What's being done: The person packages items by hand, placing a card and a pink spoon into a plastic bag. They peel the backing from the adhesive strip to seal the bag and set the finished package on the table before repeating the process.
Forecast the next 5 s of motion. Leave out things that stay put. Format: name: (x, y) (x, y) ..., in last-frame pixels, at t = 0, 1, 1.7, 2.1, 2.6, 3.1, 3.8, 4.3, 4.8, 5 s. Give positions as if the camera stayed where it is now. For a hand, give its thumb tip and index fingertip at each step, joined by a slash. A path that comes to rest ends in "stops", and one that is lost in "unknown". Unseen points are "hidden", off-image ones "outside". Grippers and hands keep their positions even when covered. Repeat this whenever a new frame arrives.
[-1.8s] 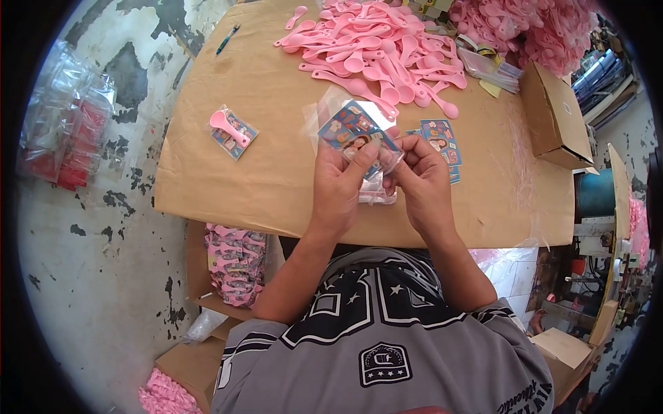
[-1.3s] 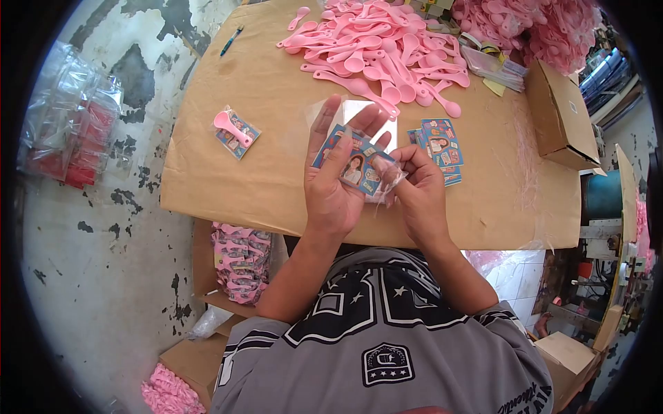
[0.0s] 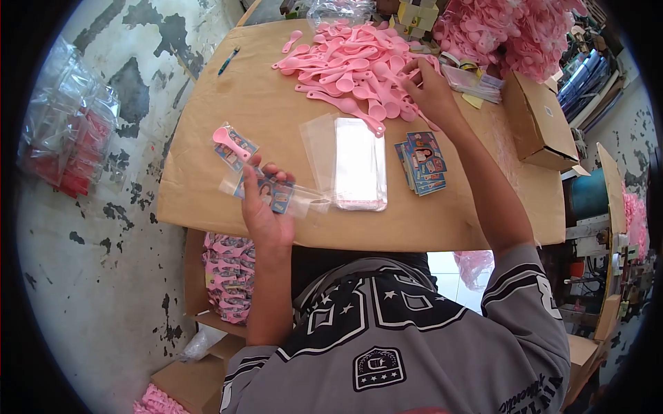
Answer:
blue printed card: (264, 190) (272, 168) (330, 177) (350, 192) (359, 193) (372, 209) (356, 200) (371, 213) (365, 211) (337, 194)
clear plastic bag: (276, 194) (283, 169) (340, 179) (366, 211) (361, 182) (379, 199) (357, 198) (377, 210) (365, 213) (261, 153)
pink plastic spoon: hidden (347, 177) (328, 164) (358, 183) (362, 169) (361, 172) (358, 176) (321, 166) (283, 157) (268, 153)
left hand: (246, 169)/(258, 156) (239, 159)/(256, 135) (324, 149)/(347, 133) (329, 157)/(353, 145) (371, 182)/(363, 146) (382, 205)/(371, 153) (356, 188)/(358, 164) (354, 195)/(359, 188) (348, 197)/(344, 179) (273, 168)/(262, 145)
right hand: (402, 83)/(404, 76) (382, 175)/(368, 180) (383, 205)/(384, 176) (378, 197)/(366, 182) (396, 168)/(405, 147) (392, 155)/(392, 144) (380, 182)/(372, 175) (398, 185)/(389, 182) (394, 194)/(389, 183) (450, 180)/(449, 156)

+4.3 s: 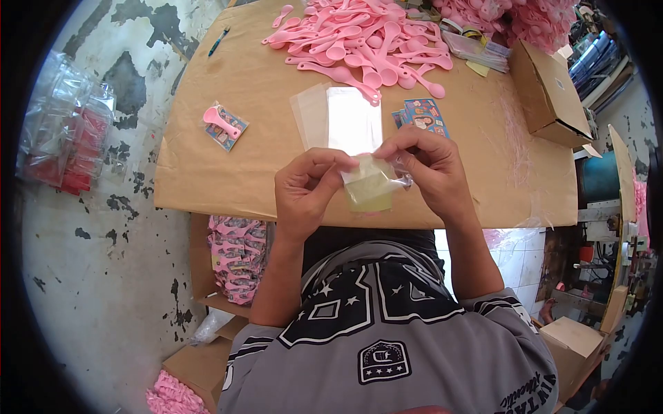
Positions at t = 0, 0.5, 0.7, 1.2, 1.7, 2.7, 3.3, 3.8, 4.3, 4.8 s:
blue printed card: (369, 186) (363, 185) (332, 167) (252, 124) stops
clear plastic bag: (371, 183) (358, 186) (245, 127) (250, 123) stops
pink plastic spoon: (309, 137) (268, 130) (253, 127) (245, 119) stops
blue printed card: (427, 118) (427, 118) (427, 118) (427, 118) (438, 117) (346, 149) (335, 142) (351, 165) (335, 144) (315, 163)
clear plastic bag: (310, 116) (310, 116) (310, 116) (310, 116) (303, 125) (308, 144) (291, 147) (299, 149) (323, 144) (309, 171)
left hand: (342, 166)/(347, 159) (335, 168)/(329, 149) (250, 142)/(238, 118) (306, 135)/(287, 142) (298, 136)/(286, 132) (299, 137)/(306, 138) (293, 139)/(309, 128) (315, 136)/(332, 125) (340, 146)/(353, 136) (314, 140)/(304, 102)
right hand: (390, 153)/(380, 151) (386, 164)/(379, 152) (450, 147)/(448, 119) (496, 114)/(500, 111) (437, 129)/(440, 129) (364, 151)/(366, 153) (358, 149)/(351, 148) (377, 165)/(367, 156) (374, 157)/(378, 149) (353, 165)/(354, 160)

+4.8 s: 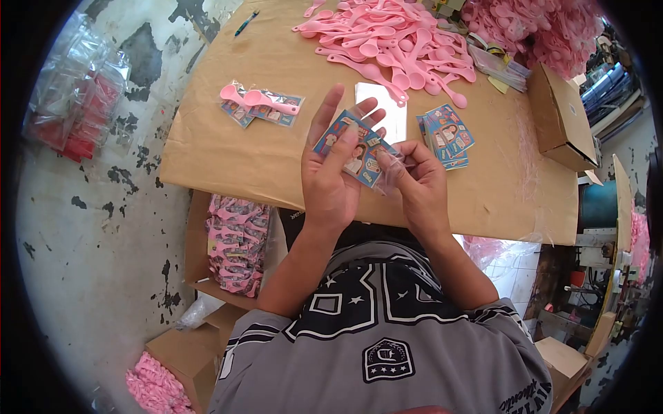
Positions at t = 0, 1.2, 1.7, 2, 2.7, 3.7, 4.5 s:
blue printed card: (355, 150) (314, 156) (295, 153) (311, 130) (397, 184) (406, 190) (393, 196)
clear plastic bag: (360, 154) (336, 170) (316, 160) (328, 136) (407, 196) (406, 169) (393, 178)
pink plastic spoon: hidden hidden (464, 90) (417, 174) (395, 174) (407, 156) (395, 167)
left hand: (354, 128)/(345, 90) (301, 129)/(322, 114) (278, 128)/(293, 111) (282, 107)/(298, 84) (395, 157)/(409, 134) (415, 158)/(405, 122) (399, 171)/(397, 149)
right hand: (385, 159)/(385, 154) (430, 81)/(430, 67) (484, 105)/(487, 102) (449, 194)/(450, 187) (435, 228)/(446, 207) (441, 159)/(456, 130) (501, 116)/(505, 110)

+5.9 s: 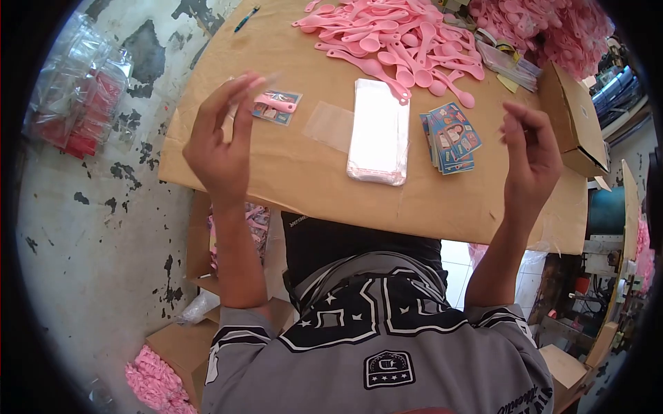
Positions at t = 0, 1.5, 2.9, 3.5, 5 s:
clear plastic bag: (259, 86) (273, 85) stops
pink plastic spoon: (252, 80) (271, 78) stops
blue printed card: (454, 130) (470, 118) (381, 119) (391, 134) (354, 123)
clear plastic bag: (328, 124) (328, 121) (344, 141) (323, 130) (349, 114)
left hand: (257, 104)/(250, 81) (322, 121)/(289, 91) (333, 129)/(302, 103) (304, 123)/(280, 104) (349, 125)/(317, 95)
right hand: (504, 124)/(504, 108) (477, 138)/(475, 119) (379, 142)/(374, 134) (401, 156)/(405, 122) (453, 140)/(452, 121)

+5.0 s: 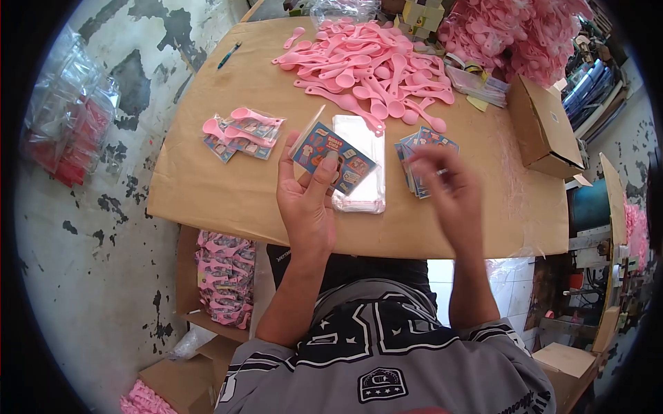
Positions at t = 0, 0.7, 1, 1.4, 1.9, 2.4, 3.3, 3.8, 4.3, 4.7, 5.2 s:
blue printed card: (334, 158) (335, 157) (353, 164) (338, 182) (320, 181) (281, 191) (231, 192) (273, 175) (300, 150) (295, 153) (355, 179)
clear plastic bag: (329, 150) (339, 163) (351, 158) (348, 185) (323, 191) (296, 195) (253, 192) (281, 179) (307, 154) (302, 161) (379, 187)
pink plastic spoon: hidden hidden hidden hidden hidden hidden (354, 188) (291, 178) (296, 140) (291, 144) (358, 177)
left hand: (330, 161)/(299, 134) (342, 170)/(304, 142) (360, 174)/(315, 141) (321, 155)/(317, 121) (316, 159)/(318, 132) (261, 161)/(273, 148) (199, 184)/(213, 159) (242, 156)/(265, 133) (284, 125)/(307, 113) (282, 122)/(308, 113) (309, 156)/(332, 142)
right hand: (425, 166)/(423, 149) (371, 181)/(362, 178) (378, 177)/(370, 172) (363, 192)/(370, 194) (354, 199)/(367, 185) (399, 94)/(399, 88) (394, 183)/(395, 176) (329, 199)/(339, 189) (326, 173)/(342, 139) (368, 191)/(366, 169) (360, 196)/(359, 165)

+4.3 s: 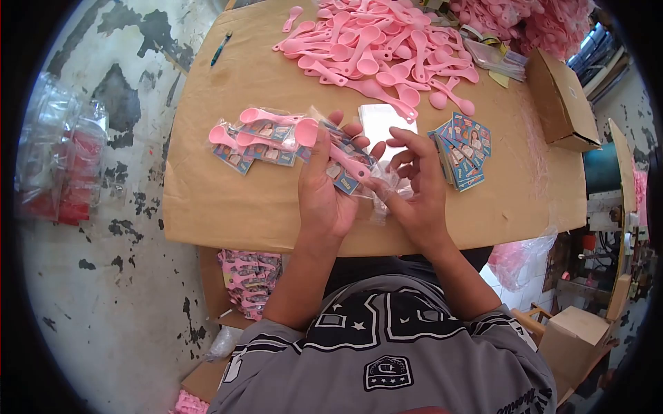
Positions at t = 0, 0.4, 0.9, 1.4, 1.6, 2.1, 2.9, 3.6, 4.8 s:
blue printed card: (337, 160) (332, 164) (412, 199) (417, 220) (429, 231) (426, 237) (443, 243) (437, 234) (445, 242)
clear plastic bag: (347, 166) (341, 172) (438, 206) (419, 203) (435, 214) (438, 226) (452, 231) (438, 231) (445, 241)
pink plastic spoon: (331, 150) (325, 154) (416, 196) (419, 191) (435, 202) (435, 217) (450, 221) (439, 206) (439, 211)
left hand: (314, 134)/(336, 115) (312, 131)/(338, 114) (355, 174)/(372, 147) (429, 197)/(417, 152) (441, 209)/(425, 154) (437, 228)/(430, 177) (454, 232)/(446, 179) (441, 221)/(439, 192) (426, 221)/(417, 191)
right hand: (371, 185)/(386, 146) (420, 202)/(421, 184) (417, 215)/(418, 185) (453, 187)/(473, 147) (460, 179)/(473, 162) (473, 177)/(479, 170) (478, 189)/(486, 180) (461, 214)/(454, 204) (464, 217)/(467, 197)

